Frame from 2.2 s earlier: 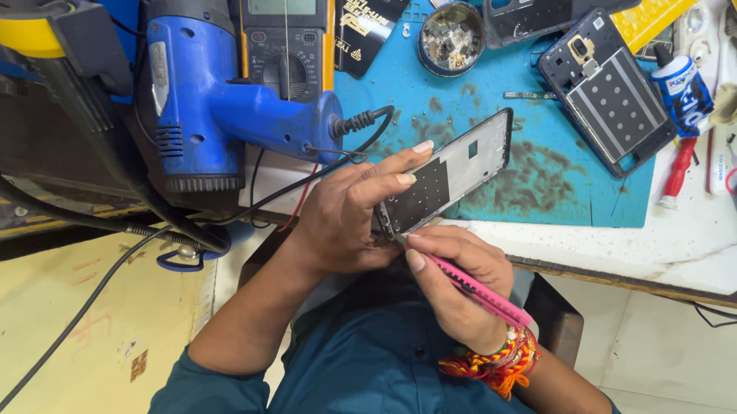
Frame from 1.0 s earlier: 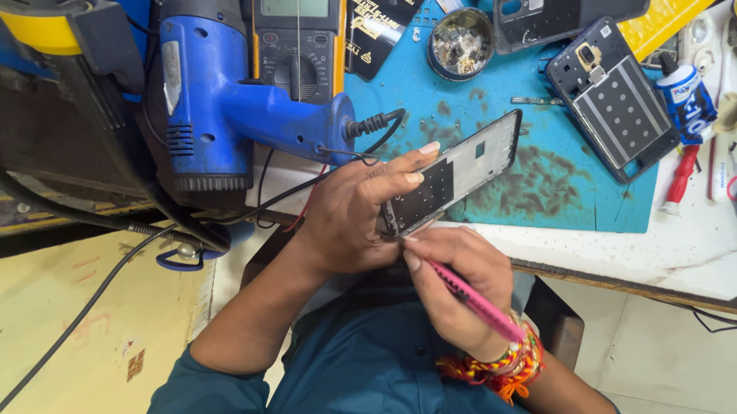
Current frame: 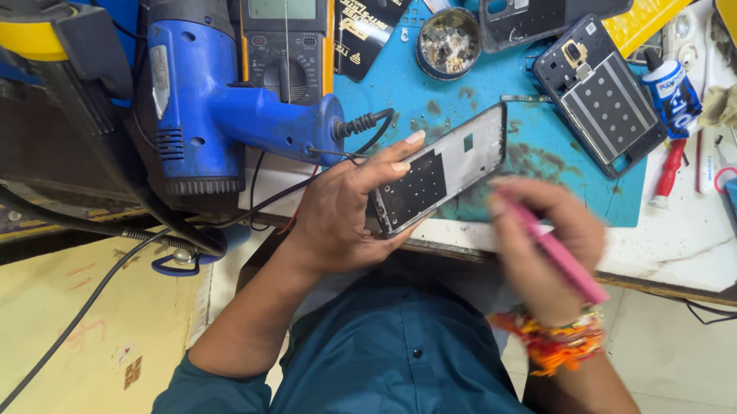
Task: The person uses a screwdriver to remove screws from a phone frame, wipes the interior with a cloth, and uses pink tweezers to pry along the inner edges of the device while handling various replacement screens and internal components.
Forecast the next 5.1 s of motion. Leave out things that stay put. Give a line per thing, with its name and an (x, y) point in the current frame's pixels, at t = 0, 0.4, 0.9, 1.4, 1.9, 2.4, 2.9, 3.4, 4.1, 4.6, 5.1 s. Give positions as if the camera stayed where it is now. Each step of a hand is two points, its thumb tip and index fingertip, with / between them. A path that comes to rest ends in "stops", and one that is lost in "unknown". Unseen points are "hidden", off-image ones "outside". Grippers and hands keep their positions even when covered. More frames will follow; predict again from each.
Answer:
phone frame: (440, 170) (440, 172) (443, 175) (447, 176) (447, 177) (441, 174) (509, 222) (470, 120) (513, 131) (486, 107) (462, 126)
pink blade tool: (553, 248) (555, 213) (546, 233) (577, 212) (547, 238) (530, 290) (687, 250) (639, 217) stops
cream cloth: (720, 106) (720, 106) (720, 106) (720, 106) (720, 106) (720, 106) (720, 106) (720, 106) (480, 118) (444, 209) (470, 184)
left hand: (422, 220)/(398, 172) (422, 219)/(398, 171) (422, 218)/(400, 178) (422, 223)/(401, 183) (421, 224)/(401, 185) (424, 230)/(400, 164) (517, 262)/(505, 68) (473, 128)/(477, 10) (432, 99)/(526, 97) (399, 38)/(534, 33) (380, 75)/(502, 55)
right hand: (497, 203)/(504, 187) (509, 172)/(512, 161) (495, 190)/(505, 183) (508, 175)/(519, 170) (480, 204)/(481, 200) (457, 253)/(454, 242) (623, 219)/(612, 221) (719, 158)/outside (494, 160)/(518, 133) (468, 234)/(463, 225) (491, 206)/(489, 195)

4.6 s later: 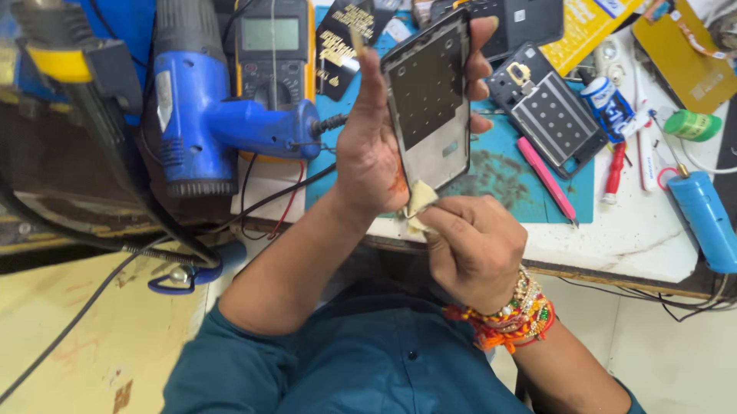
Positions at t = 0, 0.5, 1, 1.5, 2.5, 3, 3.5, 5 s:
phone frame: (430, 106) (416, 123) (399, 133) (416, 147) (420, 152) (433, 192) stops
cream cloth: (420, 207) (443, 186) (434, 191) (438, 120) (657, 84) (664, 88) (676, 95) (676, 95)
yellow Meetoo box: (587, 29) (587, 29) (587, 29) (587, 29) (587, 29) (573, 11) outside outside
left hand: (359, 57)/(463, 53) (349, 86)/(445, 72) (323, 91)/(435, 75) (366, 135)/(422, 101) (347, 163)/(399, 92) (398, 183)/(378, 131) (440, 185)/(429, 148) (506, 213)/(522, 197)
right hand: (434, 217)/(427, 207) (456, 197)/(451, 186) (444, 211)/(441, 203) (469, 125)/(463, 101) (706, 58)/(702, 40) (570, 0)/outside outside (632, 251)/(648, 157)

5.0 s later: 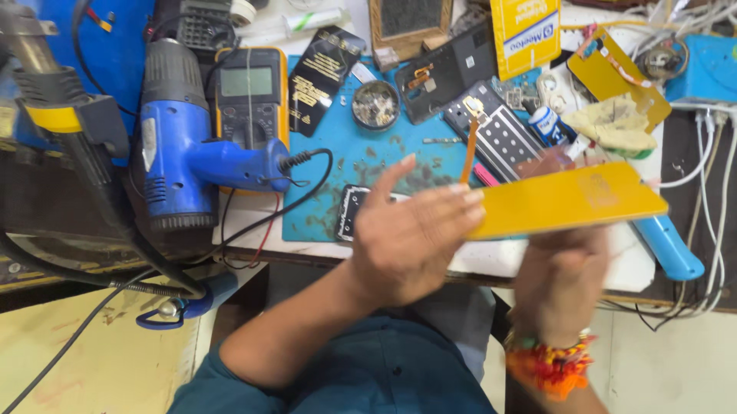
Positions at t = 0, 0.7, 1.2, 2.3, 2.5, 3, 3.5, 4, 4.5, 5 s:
phone frame: (368, 213) (393, 226) (376, 212) (376, 191) (378, 196) (384, 205) (389, 208) (390, 189) (381, 186) (396, 190)
yellow-backed phone screen: (558, 201) (610, 267) (626, 274) (522, 275) (519, 268) (483, 242) (483, 249) (395, 185) (385, 182) (398, 187)
left hand: (467, 230)/(478, 215) (369, 255)/(357, 177) (418, 279)/(387, 164) (340, 219)/(393, 127) (342, 226)/(398, 136) (370, 263)/(407, 150) (380, 270)/(423, 160) (334, 201)/(395, 117) (360, 156)/(384, 119) (384, 159)/(400, 127)
right hand: (573, 259)/(587, 175) (593, 295)/(611, 222) (605, 305)/(619, 232) (475, 311)/(519, 217) (467, 301)/(517, 210) (437, 281)/(494, 196) (432, 279)/(490, 188) (376, 280)/(418, 202) (438, 255)/(479, 196) (456, 236)/(439, 237)

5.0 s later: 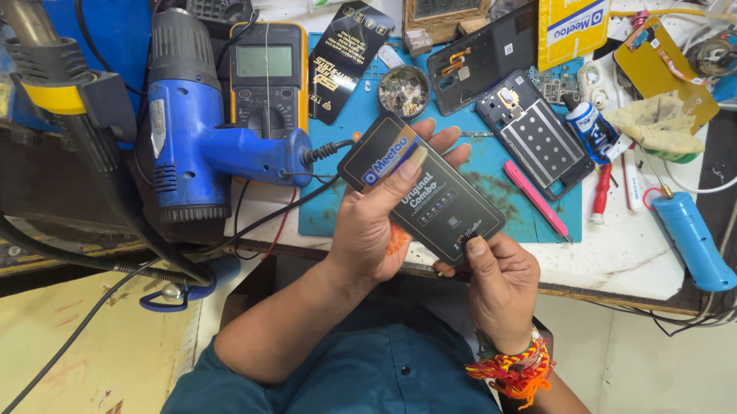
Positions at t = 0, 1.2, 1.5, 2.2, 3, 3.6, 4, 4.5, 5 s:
phone frame: (420, 193) (445, 196) (451, 197) (456, 186) (434, 206) (510, 187) (475, 166) (416, 200) (416, 200)
yellow-backed phone screen: (421, 189) (447, 192) (455, 194) (464, 184) (441, 204) (583, 180) (664, 184) (635, 198) (656, 265)
yellow-backed phone screen: (666, 74) (666, 74) (666, 74) (666, 74) (666, 74) (666, 74) (666, 74) (666, 74) (662, 91)
left hand: (412, 161)/(429, 125) (443, 187)/(450, 146) (453, 201)/(423, 128) (465, 211)/(435, 127) (455, 268)/(453, 134) (524, 266)/(508, 133) (491, 220)/(456, 91) (523, 180)/(526, 121) (625, 80)/(668, 16)
right hand: (478, 241)/(459, 241) (490, 234)/(470, 219) (493, 231)/(463, 219) (486, 228)/(453, 213) (488, 232)/(449, 217) (512, 241)/(510, 188) (710, 234)/(646, 170) (698, 246)/(624, 183) (630, 306)/(627, 275)

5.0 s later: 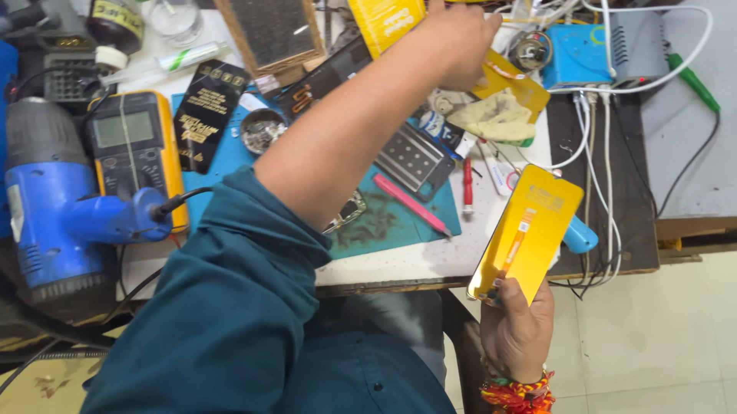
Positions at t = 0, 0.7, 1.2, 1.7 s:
yellow-backed phone screen: (525, 236) (494, 202) (428, 226) (445, 201)
yellow-backed phone screen: (507, 83) (410, 133) (356, 196) (392, 212)
left hand: (475, 79)/(491, 22) (392, 168)/(395, 143) (334, 225)/(353, 210) (382, 202)/(393, 184)
right hand: (512, 278)/(509, 250) (501, 253)/(493, 226) (421, 275)/(425, 238) (430, 252)/(430, 228)

